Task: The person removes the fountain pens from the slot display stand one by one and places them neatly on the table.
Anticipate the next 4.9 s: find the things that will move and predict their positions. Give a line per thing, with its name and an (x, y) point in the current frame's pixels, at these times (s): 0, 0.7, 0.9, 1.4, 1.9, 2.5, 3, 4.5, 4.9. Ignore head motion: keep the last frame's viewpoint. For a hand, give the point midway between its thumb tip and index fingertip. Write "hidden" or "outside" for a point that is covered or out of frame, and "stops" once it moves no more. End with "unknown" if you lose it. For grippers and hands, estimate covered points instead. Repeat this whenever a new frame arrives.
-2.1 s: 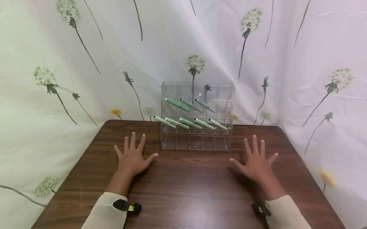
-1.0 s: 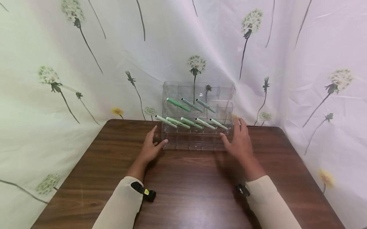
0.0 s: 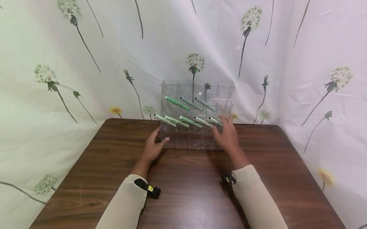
pale mint fountain pen: (217, 122) (217, 122) (217, 122) (218, 121) (220, 117) (219, 121) (206, 132) (173, 164) (172, 167)
right hand: (207, 121) (206, 121) (206, 121) (208, 121) (210, 115) (210, 118) (197, 129) (167, 152) (164, 155)

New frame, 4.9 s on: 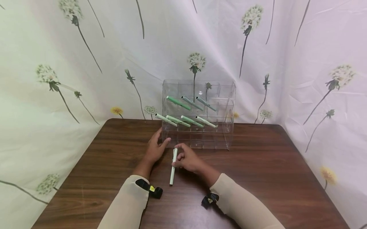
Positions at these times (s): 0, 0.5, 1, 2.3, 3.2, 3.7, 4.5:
right hand: (166, 155) (166, 157) (164, 161) (169, 155) (185, 138) (197, 124) (196, 120)

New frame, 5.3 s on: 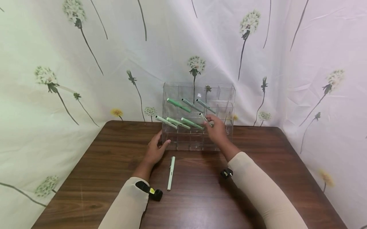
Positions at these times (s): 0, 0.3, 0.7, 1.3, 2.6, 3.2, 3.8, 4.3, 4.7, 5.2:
pale mint fountain pen: (206, 120) (206, 116) (208, 109) (203, 121) (187, 155) (183, 165) (180, 171) (178, 172) stops
right hand: (196, 119) (198, 117) (199, 111) (193, 123) (177, 143) (174, 153) (171, 160) (169, 162) stops

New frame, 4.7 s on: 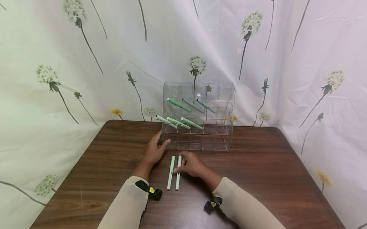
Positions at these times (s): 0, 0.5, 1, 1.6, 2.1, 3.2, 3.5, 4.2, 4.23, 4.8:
right hand: (169, 162) (168, 162) (169, 161) (172, 158) (176, 151) (184, 127) (185, 124) (182, 123) stops

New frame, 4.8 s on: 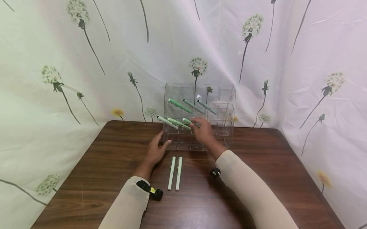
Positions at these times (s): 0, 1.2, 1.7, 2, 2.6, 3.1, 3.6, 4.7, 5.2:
green fountain pen: (192, 124) (199, 114) (201, 116) (200, 121) (195, 137) (192, 148) (189, 158) (186, 170) (185, 172)
right hand: (182, 122) (192, 113) (193, 115) (195, 115) (191, 124) (186, 137) (183, 147) (179, 160) (178, 163)

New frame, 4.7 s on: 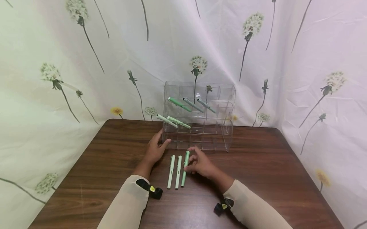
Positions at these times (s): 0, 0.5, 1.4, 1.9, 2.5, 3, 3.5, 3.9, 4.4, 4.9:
right hand: (178, 159) (178, 161) (177, 164) (177, 163) (178, 159) (178, 153) (177, 138) (173, 126) (173, 121) (169, 120)

